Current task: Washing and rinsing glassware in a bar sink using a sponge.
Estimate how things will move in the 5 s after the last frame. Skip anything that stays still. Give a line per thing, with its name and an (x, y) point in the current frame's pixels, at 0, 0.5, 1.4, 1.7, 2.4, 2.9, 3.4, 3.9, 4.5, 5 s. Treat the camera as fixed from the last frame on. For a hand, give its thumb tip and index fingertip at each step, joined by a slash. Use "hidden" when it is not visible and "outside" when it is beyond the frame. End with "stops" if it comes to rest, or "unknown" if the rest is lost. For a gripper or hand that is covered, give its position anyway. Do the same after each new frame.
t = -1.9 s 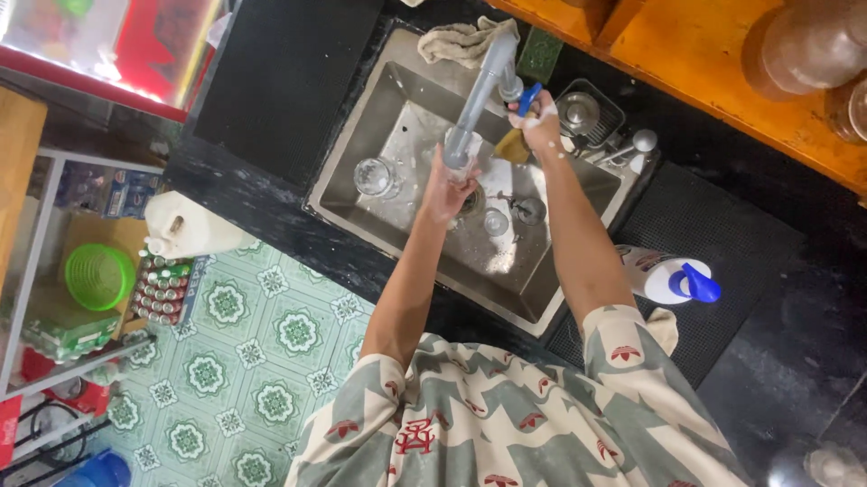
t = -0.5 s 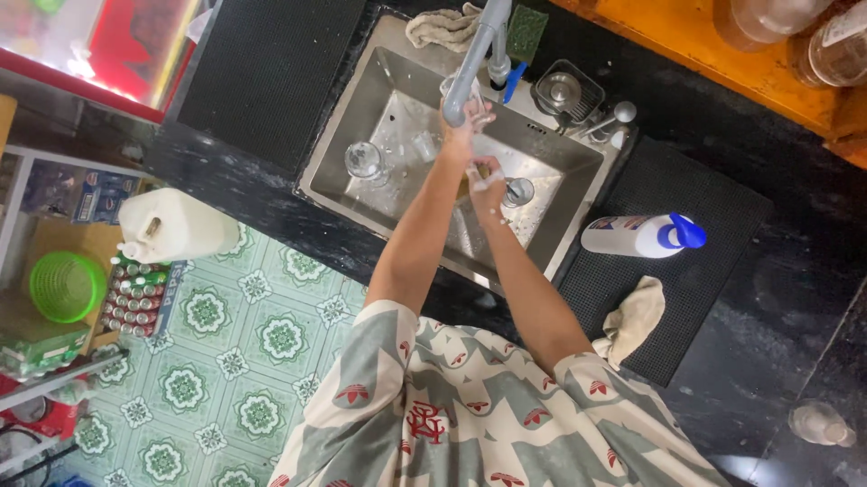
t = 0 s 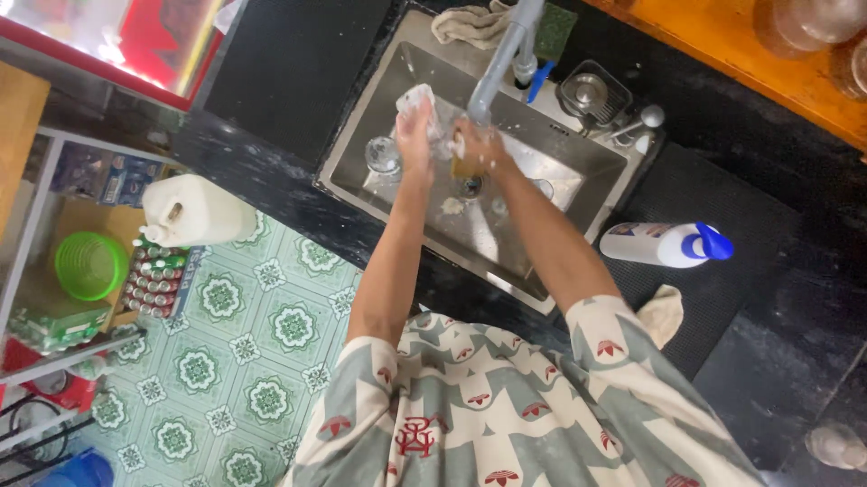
yellow sponge: (466, 158) (459, 151) (459, 154) (457, 156) (473, 147) (480, 155) (454, 150) (485, 147) (595, 106) (595, 106)
small shot glass: (419, 111) (413, 145) (411, 156) (412, 158) (441, 147) (453, 160) (430, 168) (453, 156) (469, 160) (479, 161)
left hand: (423, 102)/(410, 104) (435, 149)/(411, 136) (430, 159)/(404, 150) (432, 161)/(405, 151) (461, 155)/(441, 142) (475, 174)/(448, 145) (433, 161)/(429, 152) (455, 141)/(437, 144) (464, 149)/(467, 144) (487, 158)/(487, 141)
right hand: (450, 150)/(457, 134) (451, 135)/(464, 123) (457, 152)/(460, 144) (458, 153)/(461, 137) (463, 140)/(471, 138) (472, 152)/(476, 143) (457, 140)/(462, 130) (470, 125)/(474, 138) (481, 135)/(470, 132) (474, 173)/(484, 149)

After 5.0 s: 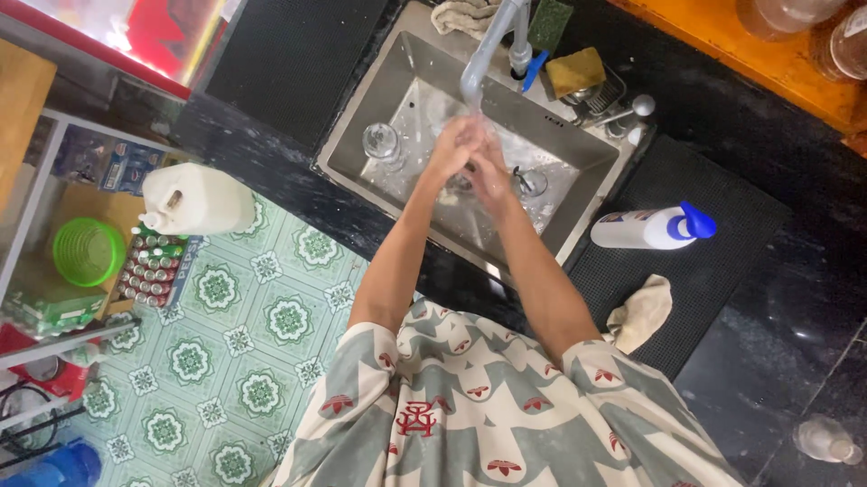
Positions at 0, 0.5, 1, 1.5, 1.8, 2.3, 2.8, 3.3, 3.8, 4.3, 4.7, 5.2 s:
small shot glass: (473, 142) (484, 125) (494, 138) (442, 126) (392, 127) (302, 104) (275, 76) stops
tall clear glass: (383, 145) (383, 145) (383, 145) (383, 145) (383, 145) (383, 145) (331, 123) (461, 134) (536, 121) (507, 131) (484, 135) (514, 118)
left hand: (481, 134)/(481, 118) (462, 118)/(486, 119) (480, 137)/(483, 126) (433, 132)/(438, 129) (392, 122)/(404, 131) (314, 98)/(295, 106) (375, 135)/(364, 116) (466, 171)/(443, 121) (525, 150)/(514, 108) (511, 143)/(505, 108) (476, 165)/(470, 148) (474, 107)/(479, 99)
right hand: (467, 148)/(478, 125) (473, 128)/(487, 109) (508, 120)/(488, 129) (430, 141)/(449, 120) (390, 140)/(404, 116) (309, 106)/(314, 90) (376, 149)/(379, 125) (452, 155)/(467, 105) (500, 173)/(513, 132) (473, 141)/(500, 125) (467, 150)/(498, 124) (495, 149)/(530, 136)

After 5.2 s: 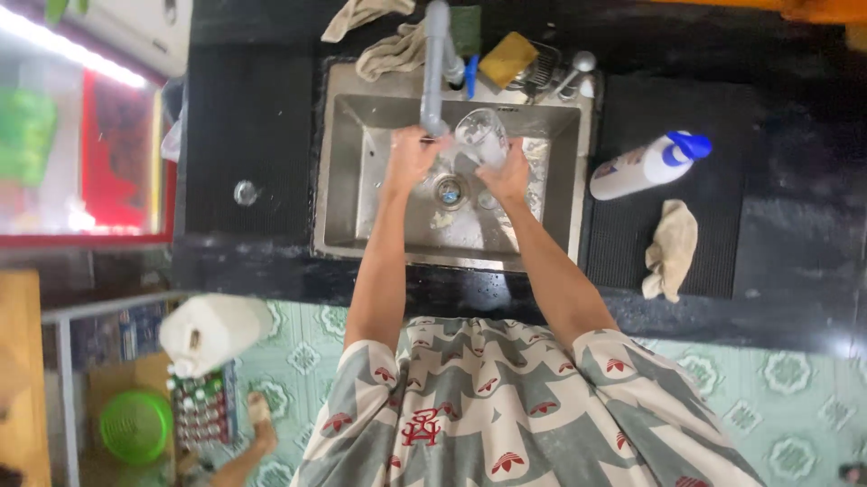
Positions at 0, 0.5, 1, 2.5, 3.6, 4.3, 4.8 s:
tall clear glass: (484, 139) (498, 148) (514, 158) (494, 130) (500, 134) (475, 131) (450, 148)
long metal spoon: (431, 139) (460, 149) (506, 104) (438, 115) (450, 116) (431, 114) (425, 128)
left hand: (444, 142)/(445, 133) (471, 146)/(473, 148) (507, 107)/(504, 130) (443, 122)/(450, 123) (452, 122)/(458, 121) (440, 111)/(449, 116) (441, 126)/(435, 137)
right hand: (478, 168)/(504, 143) (477, 174)/(523, 155) (482, 173)/(523, 167) (468, 149)/(513, 137) (528, 122)/(509, 118) (463, 144)/(456, 138) (449, 142)/(434, 152)

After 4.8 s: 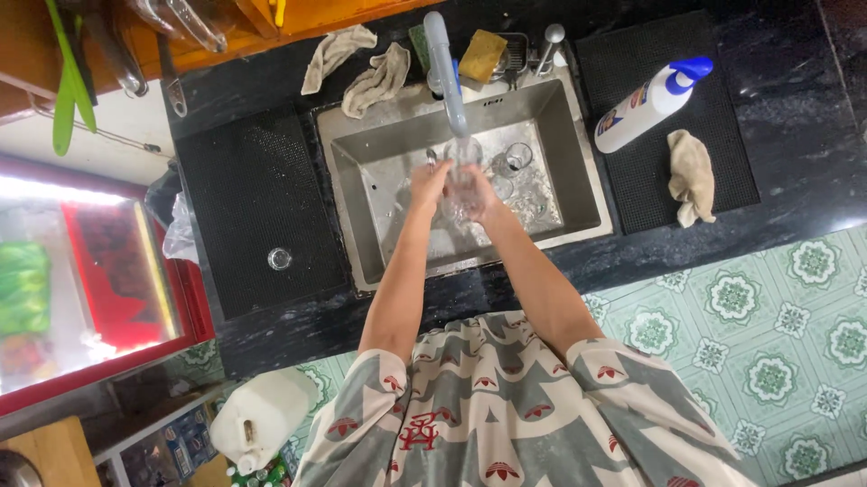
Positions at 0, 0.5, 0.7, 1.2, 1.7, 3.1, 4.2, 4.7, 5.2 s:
tall clear glass: (463, 176) (449, 154) (452, 171) (486, 175) (476, 177) (233, 260) (200, 246) (222, 243) (229, 237)
long metal spoon: (432, 162) hidden hidden hidden hidden (177, 268) (203, 234) (194, 252) (187, 268)
left hand: (447, 157)/(443, 168) (468, 168)/(441, 153) (470, 170)/(440, 172) (447, 170)/(460, 177) (450, 175)/(448, 171) (235, 242)/(228, 232) (237, 226)/(237, 224) (237, 238)/(231, 235) (276, 219)/(269, 207)
right hand: (460, 170)/(446, 182) (433, 175)/(432, 154) (444, 199)/(447, 180) (475, 186)/(470, 183) (471, 197)/(483, 165) (256, 219)/(245, 231) (243, 216)/(273, 229) (252, 208)/(282, 210) (288, 189)/(298, 196)

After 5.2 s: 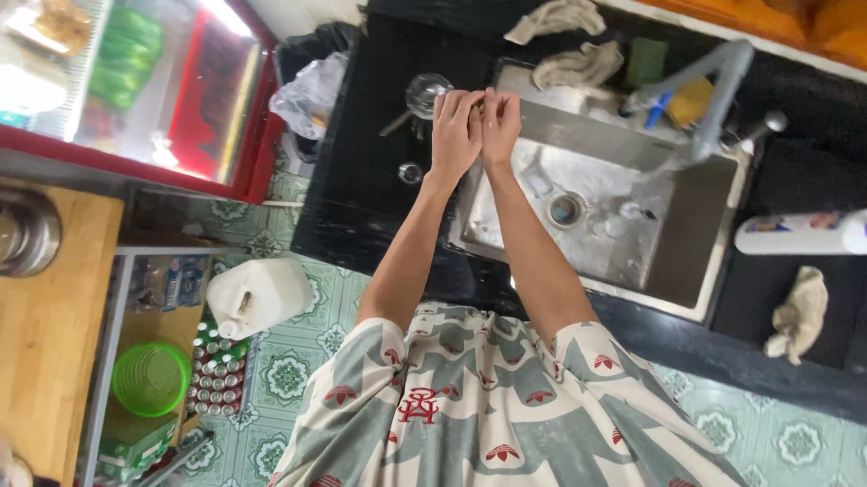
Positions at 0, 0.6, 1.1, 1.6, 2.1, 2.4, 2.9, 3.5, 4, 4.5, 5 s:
tall clear glass: (639, 212) (639, 212) (629, 200) (633, 202) (609, 189) (593, 172) (582, 202) (583, 188) (564, 177) (561, 179) (543, 195)
black spoon: (645, 214) (645, 214) (645, 214) (645, 214) (614, 203) (624, 190) (642, 165) (617, 159) (621, 167) (647, 145) (616, 145)
left hand: (476, 113)/(479, 97) (604, 168)/(604, 152) (597, 180)/(599, 171) (592, 187)/(594, 178) (592, 202)/(594, 183) (597, 193)/(573, 156) (609, 195)/(590, 187) (604, 204)/(599, 159) (590, 200)/(575, 170) (586, 197)/(561, 169) (565, 197)/(529, 186)
right hand: (490, 91)/(491, 103) (614, 156)/(613, 158) (614, 228)/(609, 190) (622, 217)/(627, 184) (613, 209)/(610, 178) (597, 190)/(598, 156) (704, 121)/(668, 134) (597, 159)/(587, 159) (616, 135)/(608, 142) (625, 130)/(616, 136) (598, 145)/(590, 153)

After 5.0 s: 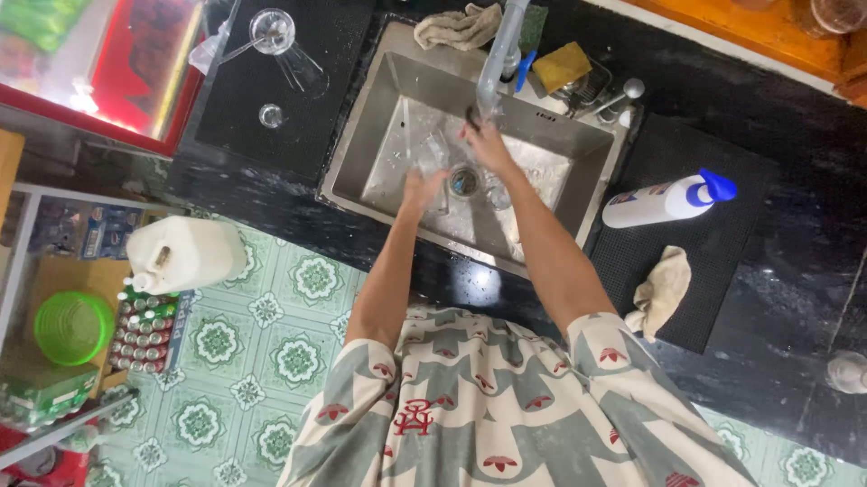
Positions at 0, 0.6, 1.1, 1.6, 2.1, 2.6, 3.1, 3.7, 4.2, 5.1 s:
tall clear glass: (432, 176) (421, 171) (472, 152) (455, 130) (470, 144) (461, 153) (462, 145) (465, 175) (471, 136) (468, 140)
black spoon: (474, 123) (462, 148) (506, 146) (517, 145) (518, 149) (519, 152) (506, 153) (503, 160) (517, 150) (513, 155)
left hand: (448, 177)/(419, 167) (437, 171)/(412, 155) (464, 128)/(480, 133) (430, 119)/(467, 117) (479, 161)/(456, 120) (472, 169)/(457, 133) (466, 136)/(470, 132) (468, 160)/(471, 139) (460, 116)/(483, 129) (467, 160)/(454, 122)
right hand: (465, 124)/(461, 133) (463, 112)/(464, 122) (491, 142)/(491, 154) (499, 140)/(500, 148) (499, 146)/(498, 149) (501, 148)/(500, 150) (488, 148)/(488, 151) (486, 157)/(479, 148) (499, 142)/(495, 142) (490, 149)/(486, 146)

